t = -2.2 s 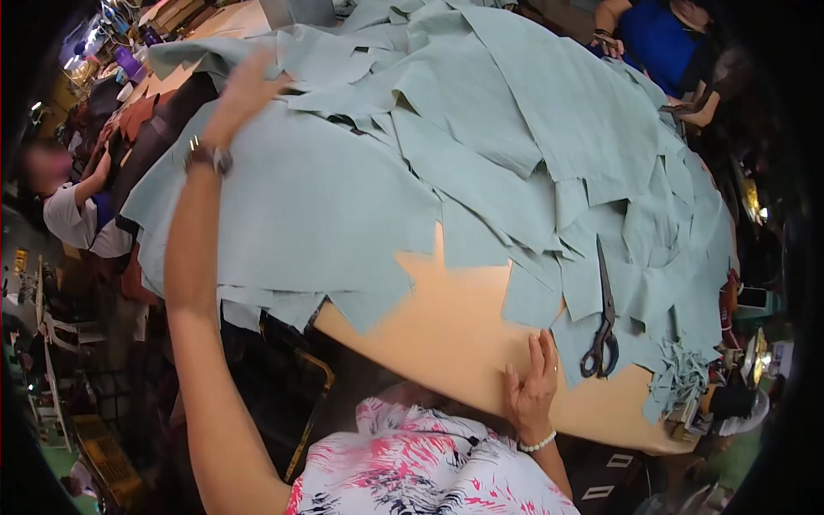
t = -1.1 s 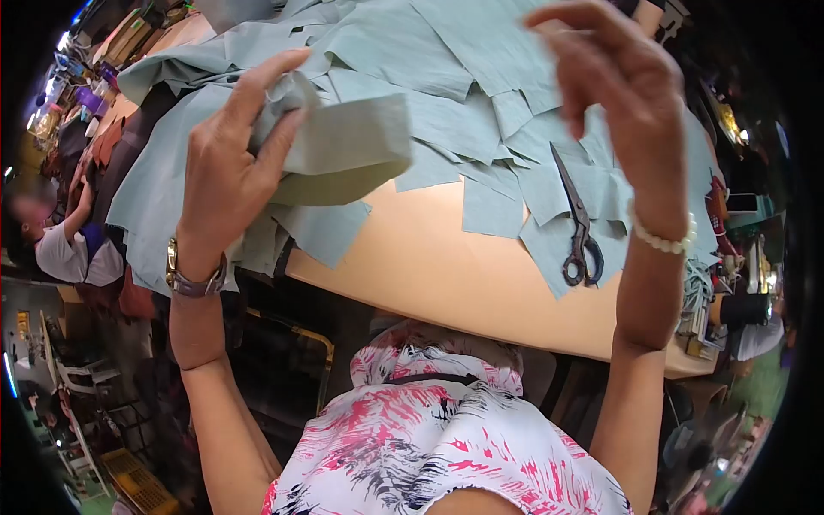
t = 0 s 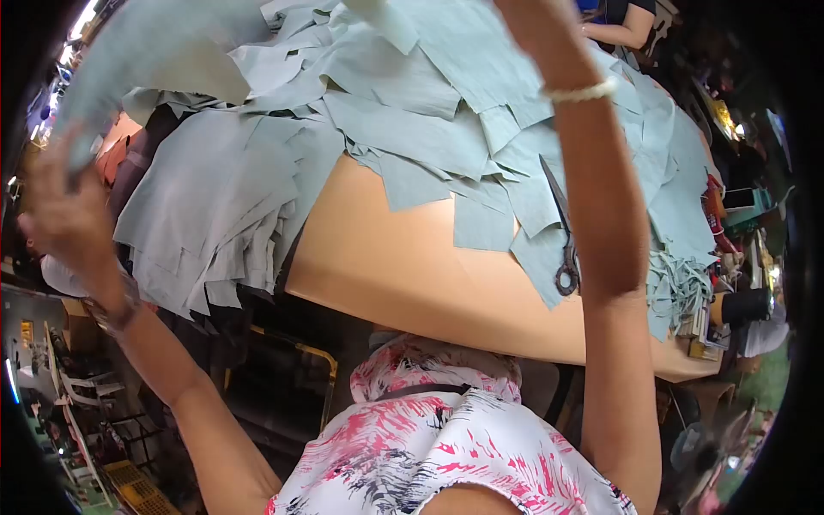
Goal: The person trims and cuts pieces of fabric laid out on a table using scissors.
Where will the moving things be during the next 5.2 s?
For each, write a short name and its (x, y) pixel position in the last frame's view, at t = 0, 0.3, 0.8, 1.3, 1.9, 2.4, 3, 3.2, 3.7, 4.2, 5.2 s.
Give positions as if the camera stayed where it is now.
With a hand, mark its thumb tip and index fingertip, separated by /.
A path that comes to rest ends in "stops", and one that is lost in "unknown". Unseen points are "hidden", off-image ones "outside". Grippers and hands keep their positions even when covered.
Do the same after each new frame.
large black scissors: (569, 234) (569, 234) (569, 234) (569, 234) (569, 234) (573, 234) (554, 307) (525, 330) (508, 334) (507, 340) (504, 341)
large pale green fabric piece: (193, 32) (316, 141) (380, 229) (396, 203) (396, 233) (399, 247) (392, 241) (390, 246) (390, 246) (395, 247) (401, 250)
left hand: (78, 158)/(71, 129) (238, 269)/(244, 250) (401, 105)/(365, 81) outside (412, 92)/(398, 63) (446, 189)/(441, 149) (464, 300)/(472, 273) (463, 295)/(473, 272) (461, 293)/(473, 272) (472, 300)/(482, 284) (475, 300)/(484, 286)
right hand: outside (439, 165)/(436, 138) (459, 289)/(467, 245) (454, 300)/(460, 251) (450, 300)/(460, 262) (574, 282)/(581, 263) (541, 355)/(554, 348) (520, 373)/(537, 377) (507, 376)/(521, 382) (502, 400)/(516, 392) (496, 397)/(517, 396)

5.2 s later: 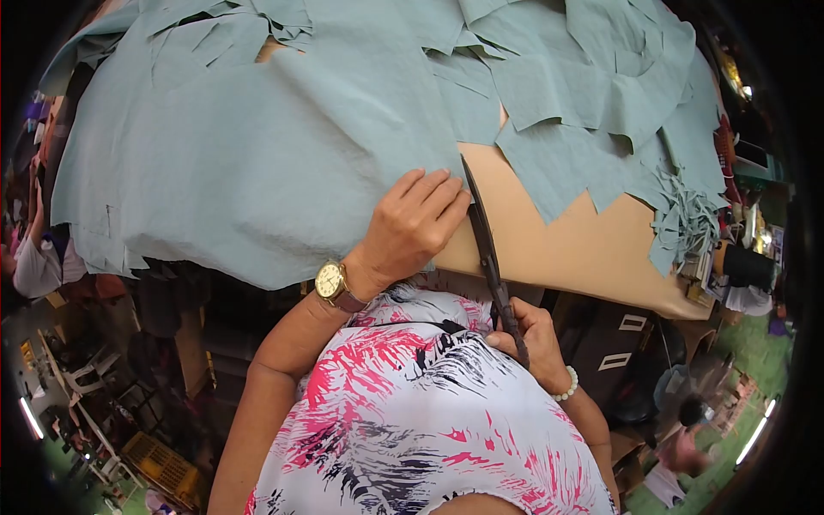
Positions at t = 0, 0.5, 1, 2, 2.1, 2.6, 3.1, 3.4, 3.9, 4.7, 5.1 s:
large black scissors: (489, 264) (489, 261) (485, 257) (483, 254) (483, 256) (483, 259) (481, 259) (477, 251) stops
large pale green fabric piece: (341, 148) (342, 149) (338, 157) (349, 172) (349, 174) (348, 178) (347, 180) (344, 183) (343, 185) (345, 188) (338, 176)
left hand: (450, 211)/(463, 192) (447, 213)/(462, 192) (455, 231)/(465, 207) (442, 259)/(466, 213) (442, 262)/(466, 214) (440, 264)/(465, 216) (438, 273)/(460, 227) (436, 279)/(459, 235) (436, 280)/(459, 237) (434, 282)/(456, 242) (406, 153)/(384, 102)
right hand: (480, 340)/(506, 335) (480, 339)/(502, 330) (469, 326)/(497, 320) (463, 325)/(490, 320) (462, 323)/(488, 320) (460, 321)/(486, 325) (463, 322)/(482, 321) (462, 311)/(480, 312) (463, 317)/(479, 311) (461, 308)/(483, 312) (468, 305)/(489, 316)

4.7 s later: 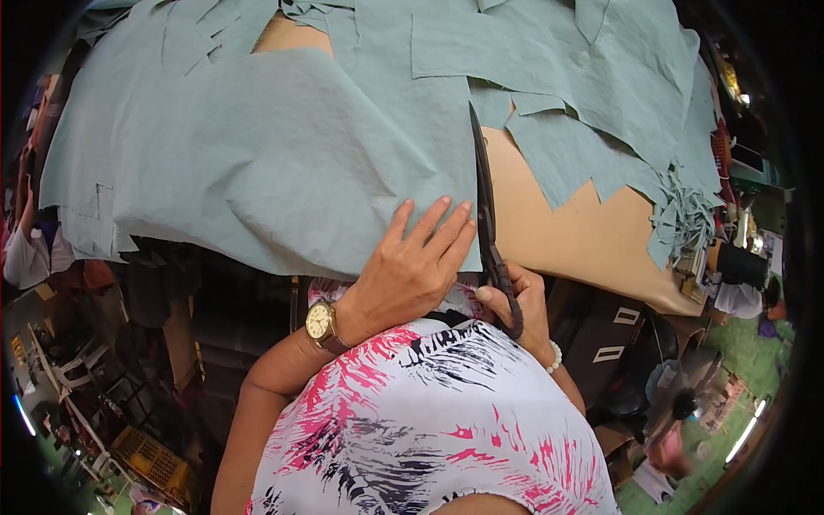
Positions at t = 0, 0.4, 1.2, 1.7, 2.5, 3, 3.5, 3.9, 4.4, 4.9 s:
large black scissors: (488, 232) (486, 234) (478, 235) (505, 227) (502, 243) stops
large pale green fabric piece: (354, 162) (348, 147) (329, 90) (372, 112) (379, 127) (371, 151) (374, 151) stops
left hand: (442, 264)/(467, 223) (424, 126)/(404, 74) outside outside (457, 179)/(468, 137) (454, 213)/(471, 176) (452, 229)/(477, 191) (453, 228)/(475, 188) unknown
right hand: (470, 291)/(491, 297) (477, 288)/(498, 300) (481, 312)/(510, 317) (497, 290)/(520, 300) (497, 306)/(505, 315) (522, 319)/(510, 319) (520, 317)/(511, 318) (517, 320)/(506, 312) (504, 320)/(506, 317) (492, 318)/(507, 321)

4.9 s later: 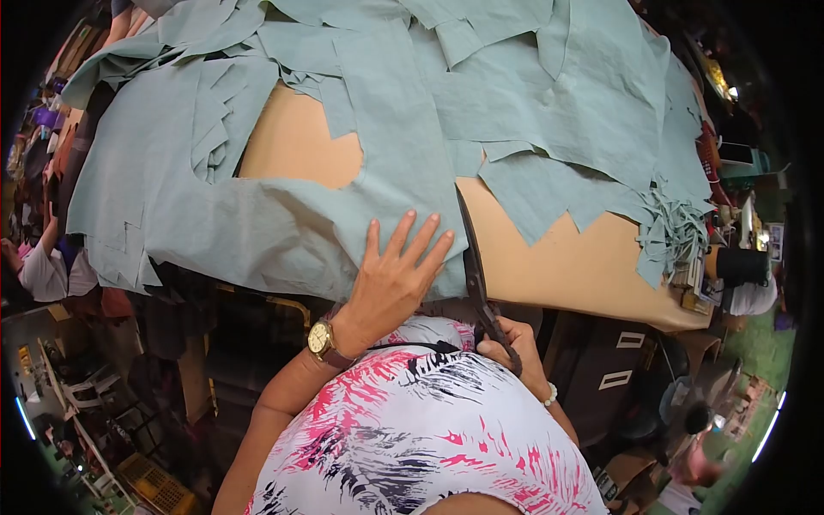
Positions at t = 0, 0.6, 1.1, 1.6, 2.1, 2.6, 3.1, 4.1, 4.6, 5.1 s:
large black scissors: (476, 283) (476, 278) (475, 274) (477, 276) (479, 278) (476, 265) (474, 264) (487, 231) (495, 235) (493, 228)
large pale green fabric piece: (367, 209) (367, 210) (370, 212) (371, 214) (374, 214) (375, 221) (382, 210) (401, 182) (416, 177) (415, 189)
left hand: (430, 269)/(449, 233) (432, 276)/(451, 242) (433, 285)/(450, 251) (430, 287)/(450, 252) (429, 289)/(450, 254) (430, 300)/(451, 266) unknown
right hand: (473, 347)/(488, 350) (473, 342)/(483, 338) (470, 335)/(482, 330) (469, 333)/(484, 333) (469, 333)/(486, 336) (467, 315)/(479, 317) (469, 310)/(477, 315) (468, 304)/(492, 307) (500, 331)/(497, 308) (516, 324)/(492, 303)

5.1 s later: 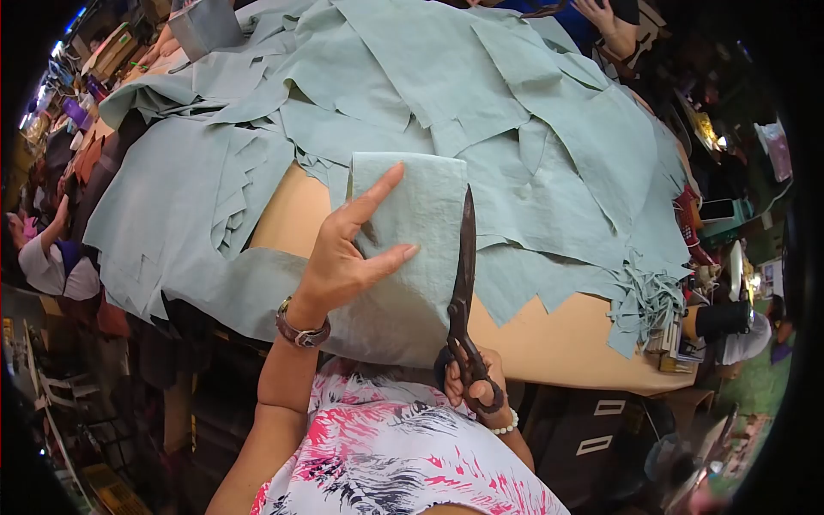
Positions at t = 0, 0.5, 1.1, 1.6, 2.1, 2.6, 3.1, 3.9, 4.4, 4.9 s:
large black scissors: (458, 313) (457, 312) (452, 314) (450, 309) (441, 314) (444, 306) (444, 305) (436, 306) (436, 318) (444, 309)
large pale green fabric piece: (393, 283) (392, 283) (392, 290) (389, 295) (378, 288) (381, 291) (382, 298) (376, 290) (380, 287) (385, 300)
left hand: (410, 252)/(398, 169) (406, 253)/(397, 171) (405, 261)/(394, 178) (400, 269)/(381, 184) (387, 236)/(371, 166) (395, 254)/(375, 174) (396, 265)/(377, 184) (383, 240)/(369, 180) (395, 242)/(381, 167) (398, 261)/(384, 184)
right hand: (470, 391)/(456, 374) (453, 385)/(454, 377) (439, 388)/(449, 380) (434, 385)/(445, 376) (427, 388)/(441, 383) (442, 393)/(436, 372) (437, 387)/(435, 365) (413, 376)/(431, 373) (439, 397)/(429, 375) (436, 385)/(430, 361)

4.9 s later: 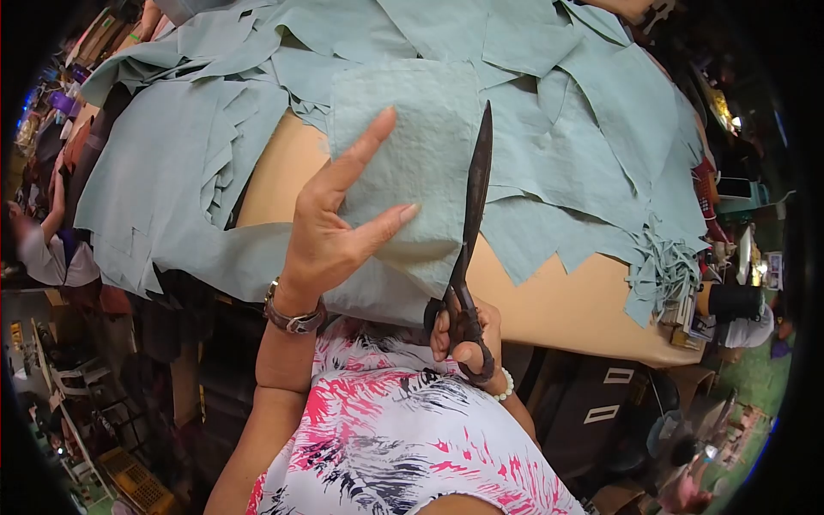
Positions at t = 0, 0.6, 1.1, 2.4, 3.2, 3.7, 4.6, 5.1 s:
large black scissors: (461, 268) (458, 261) (470, 243) (532, 193) (528, 194) (528, 194) (527, 272) (502, 299)
large pale green fabric piece: (393, 257) (396, 244) (411, 243) (349, 262) (360, 264) (371, 272) (364, 250) (372, 256)
thin pale green fabric strip: hidden hidden hidden hidden (630, 161) (718, 241) hidden hidden
left hand: (408, 211)/(390, 119) (402, 206)/(382, 110) (411, 228)/(397, 131) (288, 184)/(315, 131) (281, 189)/(320, 140) (348, 179)/(358, 150) (373, 192)/(389, 162) (398, 210)/(415, 179)
right hand: (452, 357)/(444, 326) (427, 344)/(446, 335) (451, 340)/(448, 308) (523, 232)/(539, 232) (634, 181)/(626, 173) (724, 235)/(730, 226) (515, 332)/(533, 318) (509, 390)/(521, 356)

